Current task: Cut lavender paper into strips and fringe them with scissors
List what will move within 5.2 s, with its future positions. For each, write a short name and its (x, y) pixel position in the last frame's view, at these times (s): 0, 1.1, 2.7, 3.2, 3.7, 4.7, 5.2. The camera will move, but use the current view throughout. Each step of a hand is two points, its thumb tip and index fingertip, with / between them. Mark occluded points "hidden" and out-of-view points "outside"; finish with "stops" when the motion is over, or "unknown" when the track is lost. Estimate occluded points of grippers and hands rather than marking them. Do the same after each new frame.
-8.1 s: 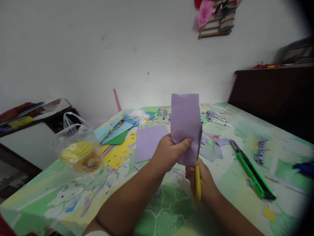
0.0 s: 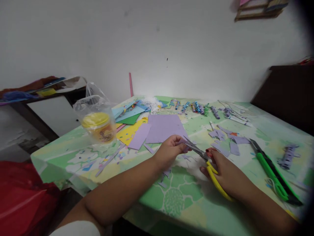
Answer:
small lavender paper strip: (183, 142) (181, 146) (182, 149) stops
left hand: (191, 145)/(185, 144) (190, 152)/(180, 143) (186, 155)/(189, 153) (188, 155)/(190, 155) (187, 153)/(189, 153) (188, 154)/(188, 154) (188, 150)/(188, 153)

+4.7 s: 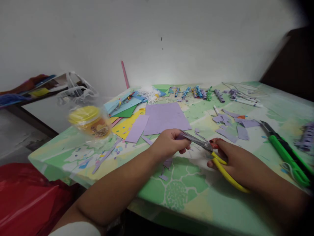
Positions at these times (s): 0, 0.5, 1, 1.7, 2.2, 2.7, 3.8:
scissors with red and yellow handles: (213, 152) (214, 152) (218, 149) (216, 156) (217, 160) hidden (215, 162)
left hand: (190, 143)/(190, 143) (189, 139)/(190, 142) (190, 136)/(190, 139) (190, 145)/(193, 142) (192, 148)/(194, 147) (193, 143)/(191, 146) (191, 151)/(196, 150)
right hand: (207, 160)/(209, 150) (209, 158)/(210, 149) (211, 155)/(216, 148) (208, 163)/(209, 152) (208, 167)/(205, 151) unknown

